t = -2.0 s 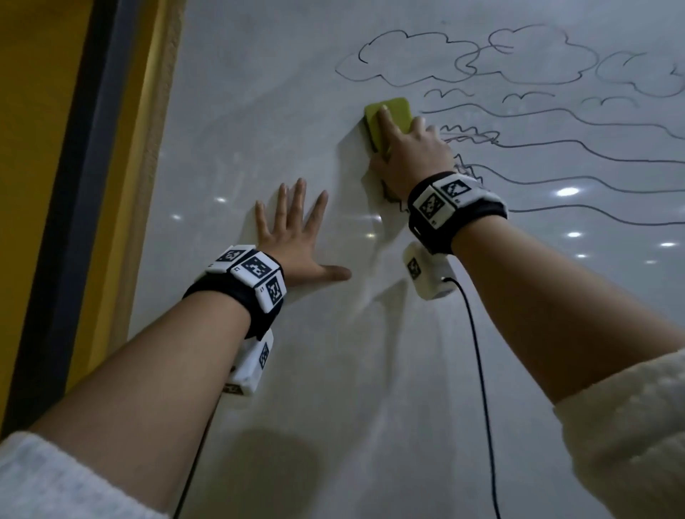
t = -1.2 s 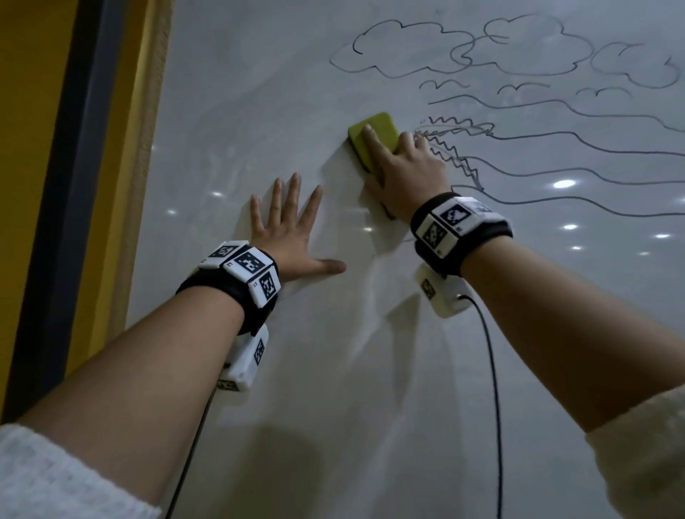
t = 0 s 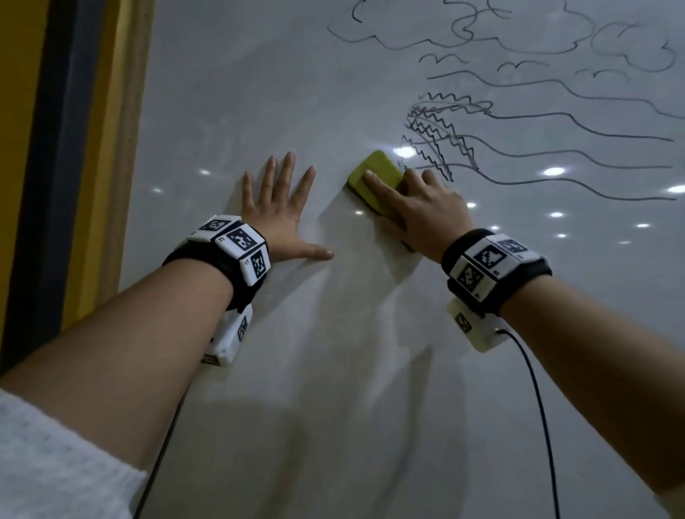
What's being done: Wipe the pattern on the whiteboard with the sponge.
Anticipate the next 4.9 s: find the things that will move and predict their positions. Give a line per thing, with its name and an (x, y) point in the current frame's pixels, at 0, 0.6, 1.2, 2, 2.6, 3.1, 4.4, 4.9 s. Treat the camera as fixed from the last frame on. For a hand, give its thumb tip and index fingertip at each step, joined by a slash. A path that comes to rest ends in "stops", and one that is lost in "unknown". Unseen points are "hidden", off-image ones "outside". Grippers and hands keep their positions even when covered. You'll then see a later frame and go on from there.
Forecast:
yellow-green sponge eraser: (378, 181) (376, 214) (403, 210) (417, 218) (410, 138) (413, 188) (480, 99) (473, 112)
left hand: (333, 254)/(311, 164) (348, 262)/(323, 171) (334, 276)/(322, 176) (359, 251)/(342, 168) (384, 251)/(367, 172) (383, 251)/(368, 170) (388, 236)/(374, 148) (388, 236)/(374, 147)
right hand: (382, 223)/(373, 177) (384, 248)/(374, 215) (406, 261)/(396, 213) (416, 258)/(408, 204) (396, 169)/(404, 114) (395, 222)/(408, 165) (454, 120)/(483, 74) (449, 134)/(477, 87)

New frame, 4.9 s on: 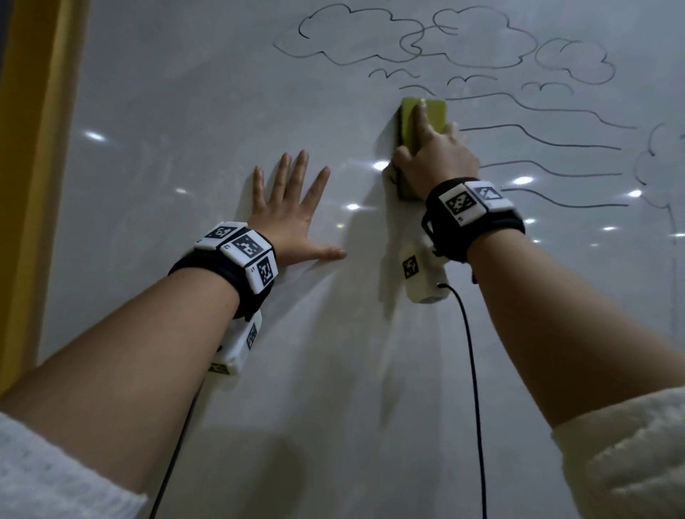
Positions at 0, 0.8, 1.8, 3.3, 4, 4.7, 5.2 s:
yellow-green sponge eraser: (423, 126) (396, 163) (421, 179) (392, 205) (443, 199) (468, 179) (482, 190)
left hand: (345, 253)/(326, 164) (345, 252)/(324, 165) (345, 254)/(324, 167) (344, 248)/(323, 164) (411, 240)/(389, 163) stops
right hand: (400, 148)/(425, 102) (381, 192)/(395, 140) (407, 211)/(418, 158) (397, 252)/(390, 207) (429, 242)/(437, 190) (447, 207)/(470, 157) (467, 221)/(484, 169)

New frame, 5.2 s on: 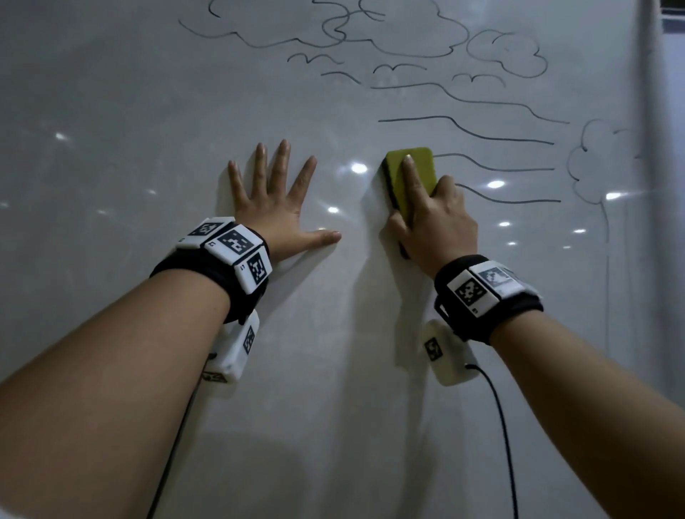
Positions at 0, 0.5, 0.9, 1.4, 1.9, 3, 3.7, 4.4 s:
yellow-green sponge eraser: (410, 180) (395, 170) (372, 153) (380, 134) (439, 123) (448, 188) (465, 190) (481, 184)
left hand: (339, 232)/(310, 151) (340, 231)/(309, 152) (341, 232)/(307, 154) (341, 231)/(306, 155) (340, 231)/(306, 154) (381, 261)/(359, 169) (381, 267)/(359, 173) (380, 268)/(360, 175)
right hand: (396, 213)/(412, 157) (387, 207)/(394, 149) (359, 193)/(369, 131) (372, 171)/(382, 109) (418, 146)/(442, 96) (428, 216)/(450, 162) (447, 214)/(468, 161) (468, 206)/(483, 168)

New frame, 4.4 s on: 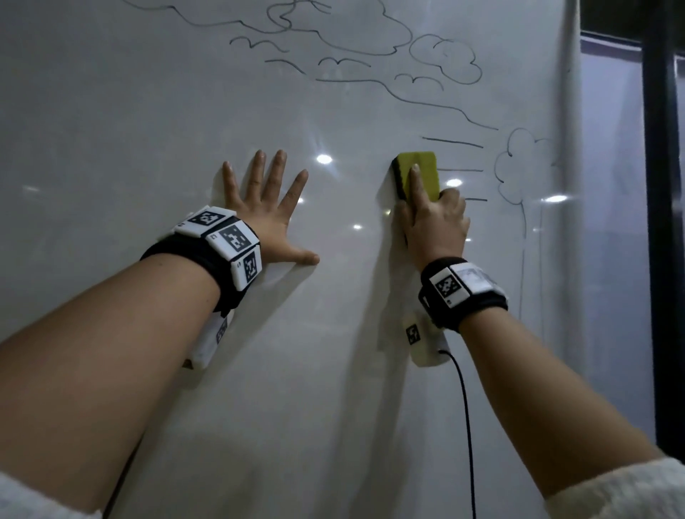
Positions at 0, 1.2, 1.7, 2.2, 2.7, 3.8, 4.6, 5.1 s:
yellow-green sponge eraser: (416, 181) (439, 212) (463, 159) (464, 205) (480, 195) (487, 209) (479, 131) (466, 128)
left hand: (320, 258)/(301, 165) (327, 252)/(307, 164) (387, 284)/(379, 199) (388, 282)/(379, 198) (387, 282)/(379, 198) (387, 284)/(379, 198) (320, 212)/(296, 141) (319, 212)/(295, 142)
right hand: (404, 201)/(419, 166) (419, 236)/(442, 195) (445, 180)/(467, 142) (446, 226)/(469, 188) (460, 215)/(485, 184) (469, 225)/(493, 195) (465, 151)/(489, 123) (447, 145)/(473, 119)

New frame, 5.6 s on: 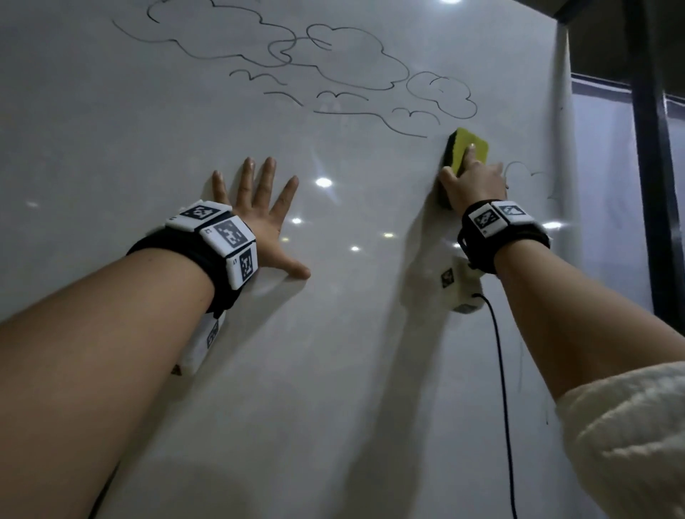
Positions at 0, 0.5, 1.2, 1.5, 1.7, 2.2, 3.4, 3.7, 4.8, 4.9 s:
yellow-green sponge eraser: (464, 155) (423, 148) (395, 139) (367, 131) (381, 126) (326, 121) (246, 89) (278, 100) (389, 114) (379, 117)
left hand: (310, 271)/(289, 172) (310, 273)/(289, 175) (310, 271)/(289, 174) (309, 273)/(288, 175) (304, 273)/(290, 177) (236, 240)/(205, 160) (229, 240)/(200, 164) (229, 240)/(200, 165) (240, 214)/(207, 151) (247, 214)/(209, 153)
right hand: (445, 168)/(473, 144) (401, 169)/(429, 139) (372, 160)/(402, 128) (348, 155)/(372, 116) (356, 146)/(386, 113) (301, 146)/(328, 104) (228, 122)/(253, 70) (256, 133)/(283, 82) (366, 137)/(394, 98) (358, 145)/(383, 102)

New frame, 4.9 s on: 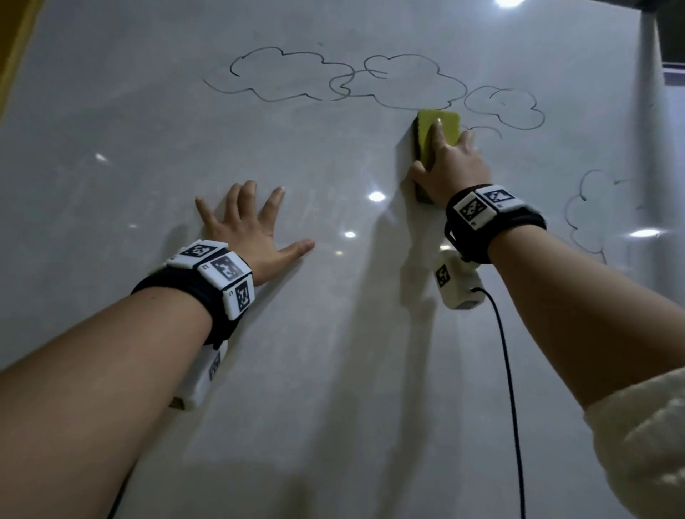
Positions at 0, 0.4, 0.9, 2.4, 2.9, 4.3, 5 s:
yellow-green sponge eraser: (437, 136) (456, 138) (499, 140) (532, 102) (495, 102) (511, 130) (487, 106)
left hand: (311, 236)/(278, 182) (366, 248)/(348, 187) (372, 256)/(355, 195) (373, 257)/(354, 195) (372, 258)/(354, 196) (373, 258)/(354, 195) (378, 257)/(354, 194)
right hand: (415, 165)/(440, 121) (433, 165)/(460, 123) (476, 162)/(505, 126) (511, 129)/(539, 100) (488, 134)/(509, 99) (486, 158)/(516, 129) (464, 136)/(490, 103)

